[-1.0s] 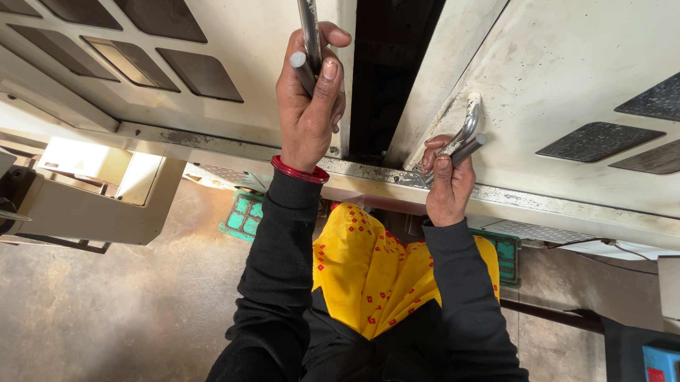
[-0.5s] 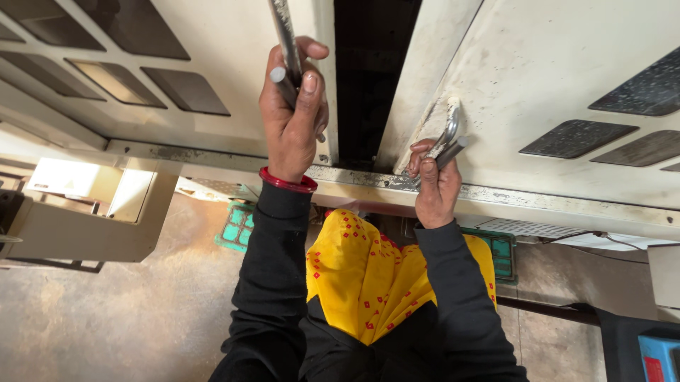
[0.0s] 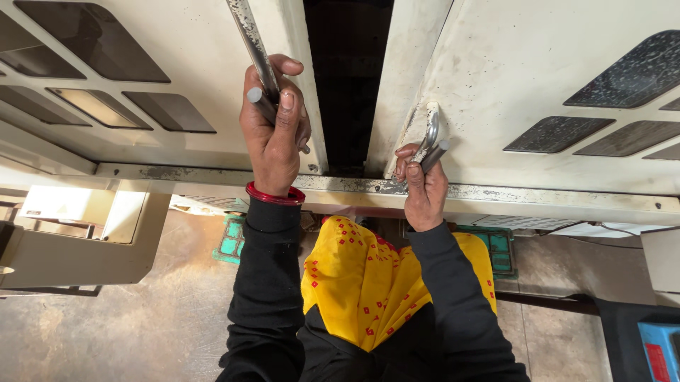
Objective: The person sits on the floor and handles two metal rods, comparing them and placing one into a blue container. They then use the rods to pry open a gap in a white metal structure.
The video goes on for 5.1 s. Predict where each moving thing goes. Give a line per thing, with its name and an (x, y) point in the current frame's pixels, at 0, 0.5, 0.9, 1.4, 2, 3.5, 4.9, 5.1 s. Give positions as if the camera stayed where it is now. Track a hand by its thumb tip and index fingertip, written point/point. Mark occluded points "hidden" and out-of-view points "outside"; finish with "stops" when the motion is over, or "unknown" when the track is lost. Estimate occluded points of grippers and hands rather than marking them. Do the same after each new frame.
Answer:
left hand: (291, 89)/(295, 70) (294, 89)/(299, 72) (295, 90)/(299, 73) (296, 89)/(300, 71) (297, 90)/(301, 74) (289, 89)/(296, 71) (278, 97)/(283, 84) (277, 96)/(282, 83)

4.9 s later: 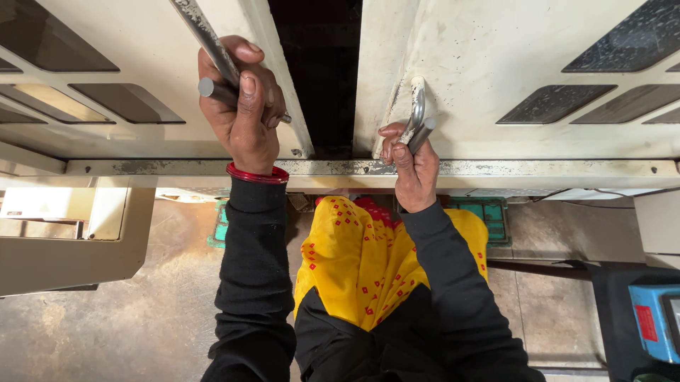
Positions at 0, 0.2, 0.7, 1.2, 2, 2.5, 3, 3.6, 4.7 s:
long steel rod with narrow tip: (237, 100) (237, 99) (234, 99) (230, 101) (225, 101) (221, 101) (224, 100) (237, 102) (242, 99)
left hand: (249, 76)/(255, 61) (247, 75)/(253, 60) (245, 76)/(250, 61) (240, 78)/(245, 62) (234, 78)/(239, 63) (231, 77)/(234, 61) (231, 74)/(238, 60) (248, 76)/(252, 60) (259, 70)/(263, 54)

